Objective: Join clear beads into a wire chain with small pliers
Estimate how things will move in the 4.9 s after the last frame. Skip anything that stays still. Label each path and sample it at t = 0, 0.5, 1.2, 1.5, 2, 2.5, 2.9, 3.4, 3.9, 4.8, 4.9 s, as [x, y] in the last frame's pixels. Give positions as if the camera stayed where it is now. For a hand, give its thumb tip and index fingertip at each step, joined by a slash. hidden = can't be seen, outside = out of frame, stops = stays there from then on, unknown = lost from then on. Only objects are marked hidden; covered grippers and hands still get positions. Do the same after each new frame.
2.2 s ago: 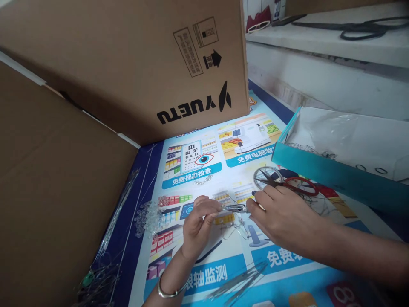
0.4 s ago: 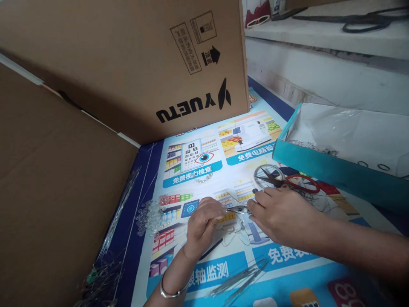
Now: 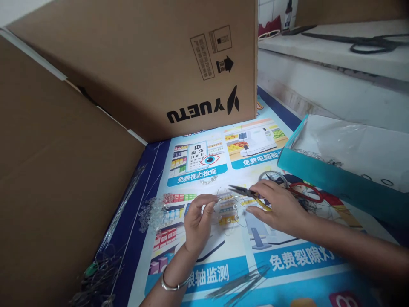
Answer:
small yellow-handled pliers: [251, 194] [235, 189] [235, 196] [235, 196] [237, 196] [236, 204] [237, 203] [235, 207] [237, 205] [239, 186] [238, 186]
wire chain with clear beads: [228, 213] [222, 205] [224, 210] [224, 209] [223, 211] [221, 213] [225, 214] stops
left hand: [213, 204]/[214, 202] [211, 203]/[211, 201] [213, 205]/[217, 203] [212, 205]/[216, 205] [211, 205]/[213, 206] [211, 206]/[214, 202] [221, 213]/[217, 209] [221, 215]/[217, 208] [221, 215]/[219, 213] [212, 198]/[217, 197] [211, 197]/[216, 196]
right hand: [250, 207]/[249, 191] [235, 200]/[229, 190] [238, 204]/[228, 195] [238, 203]/[230, 197] [238, 204]/[231, 197] [238, 210]/[229, 201] [238, 210]/[229, 201] [239, 213]/[227, 206] [238, 212]/[229, 203] [237, 200]/[235, 190] [237, 201]/[235, 191]

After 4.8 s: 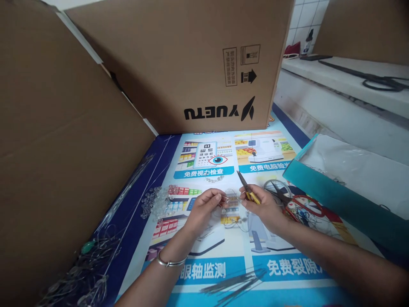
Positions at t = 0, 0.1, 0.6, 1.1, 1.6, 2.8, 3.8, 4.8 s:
small yellow-handled pliers: [248, 188] [247, 188] [247, 187] [251, 185] [251, 184] [215, 231] [202, 234] [244, 199]
wire chain with clear beads: [233, 211] [232, 211] [231, 214] [233, 213] [232, 213] [223, 202] [222, 201] [226, 216]
right hand: [244, 201]/[242, 192] [244, 202]/[242, 192] [244, 199]/[243, 191] [246, 195]/[245, 187] [246, 195]/[245, 186] [219, 245]/[221, 232] [209, 240]/[210, 236] [245, 207]/[248, 198]

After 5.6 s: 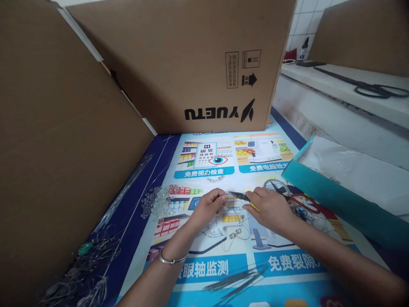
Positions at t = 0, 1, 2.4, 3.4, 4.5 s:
right hand: [246, 206]/[248, 197] [244, 207]/[243, 197] [242, 210]/[240, 200] [242, 212]/[243, 198] [245, 205]/[240, 195]

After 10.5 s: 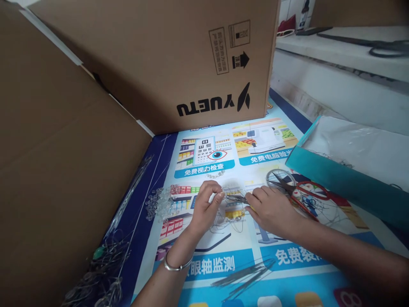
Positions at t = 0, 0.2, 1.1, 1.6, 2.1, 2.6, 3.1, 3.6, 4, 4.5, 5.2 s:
wire chain with clear beads: [230, 215] [231, 215] [234, 220] [234, 220] [235, 220] [235, 221] [234, 223] [235, 225] stops
left hand: [222, 193]/[223, 195] [222, 194]/[225, 195] [220, 197]/[227, 195] [220, 198]/[227, 197] [221, 199]/[227, 198] [222, 196]/[226, 196] [223, 195]/[225, 196] [223, 197]/[226, 197] [224, 198]/[226, 197] stops
right hand: [249, 206]/[249, 200] [254, 204]/[249, 199] [253, 209]/[255, 206] [253, 208]/[255, 206] [257, 206]/[253, 201] [256, 206]/[251, 201] [254, 206]/[250, 202] [256, 208]/[253, 206] stops

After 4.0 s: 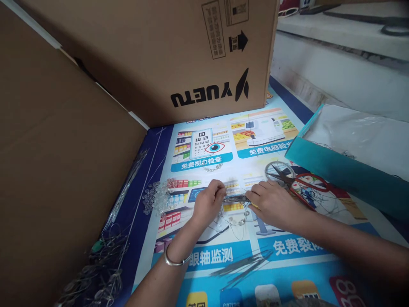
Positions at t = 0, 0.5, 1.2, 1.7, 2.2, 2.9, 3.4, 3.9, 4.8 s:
left hand: [222, 191]/[224, 191] [224, 192]/[225, 191] [225, 192]/[225, 194] [225, 193]/[226, 194] [226, 196]/[229, 198] [225, 198]/[229, 199] [224, 197]/[228, 200] [225, 197]/[229, 200] [223, 206]/[230, 206]

